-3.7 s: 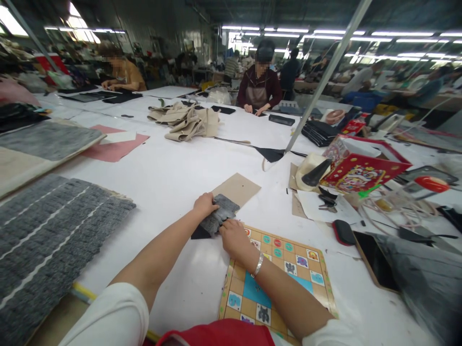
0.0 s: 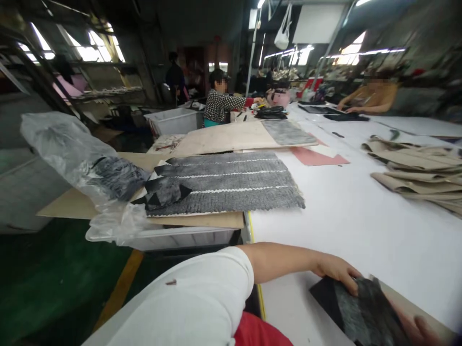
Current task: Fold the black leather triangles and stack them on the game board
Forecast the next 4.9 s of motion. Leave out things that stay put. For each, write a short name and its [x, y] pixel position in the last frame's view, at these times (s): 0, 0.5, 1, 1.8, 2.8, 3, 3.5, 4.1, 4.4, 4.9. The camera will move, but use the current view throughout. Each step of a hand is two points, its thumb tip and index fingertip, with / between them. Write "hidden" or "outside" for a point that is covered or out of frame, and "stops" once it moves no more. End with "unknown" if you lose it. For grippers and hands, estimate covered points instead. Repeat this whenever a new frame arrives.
bunch of grey-backed leather triangles: [363, 311] [240, 242] [154, 180] [165, 193] [154, 191] stops
left hand: [363, 298]/[370, 297] [235, 233]/[248, 226] [146, 174]/[159, 170] [153, 193]/[156, 187] [178, 194]/[181, 194] [177, 194]/[179, 195] [176, 193]/[179, 194] [175, 193]/[179, 194] [177, 198]/[183, 194] [180, 195]/[182, 196]

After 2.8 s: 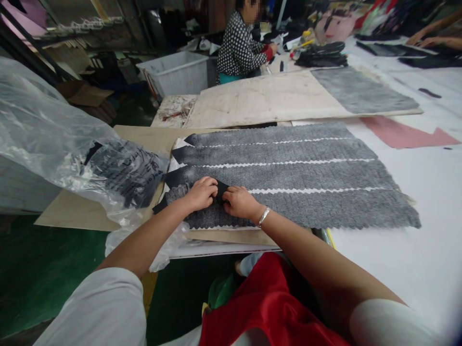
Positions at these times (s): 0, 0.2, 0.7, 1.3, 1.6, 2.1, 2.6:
small black leather triangle: [222, 190] [220, 191] [219, 188] [217, 188] [220, 187] [223, 188] [240, 178]
left hand: [210, 197]/[215, 198] [209, 197]/[213, 198] [208, 197]/[212, 198] [207, 198]/[212, 198] [210, 204]/[218, 199] [213, 199]/[217, 200] [236, 211]/[224, 183]
right hand: [225, 206]/[225, 201] [220, 208]/[224, 200] [219, 201]/[222, 198] [222, 195]/[223, 194] [224, 192]/[226, 196] [229, 189]/[229, 192] [248, 178]/[250, 177]

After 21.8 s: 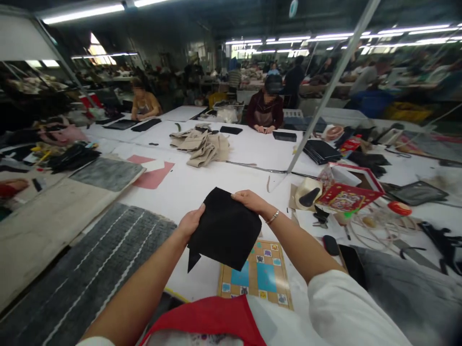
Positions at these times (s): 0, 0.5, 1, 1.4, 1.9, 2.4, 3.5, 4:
large black leather panel: [225, 228] [205, 227] [187, 229] [179, 231] [177, 236] [180, 244] [94, 314] outside
left hand: [208, 203]/[213, 215] [183, 213]/[184, 209] [170, 219]/[179, 215] [145, 226]/[168, 215] [162, 224]/[173, 223] [155, 234]/[161, 236] [39, 336]/[47, 343] outside
right hand: [231, 195]/[240, 204] [225, 227]/[220, 225] [200, 267]/[189, 264] [198, 267]/[187, 266] [213, 239]/[207, 232] [199, 235]/[196, 231] [118, 288]/[123, 289] outside

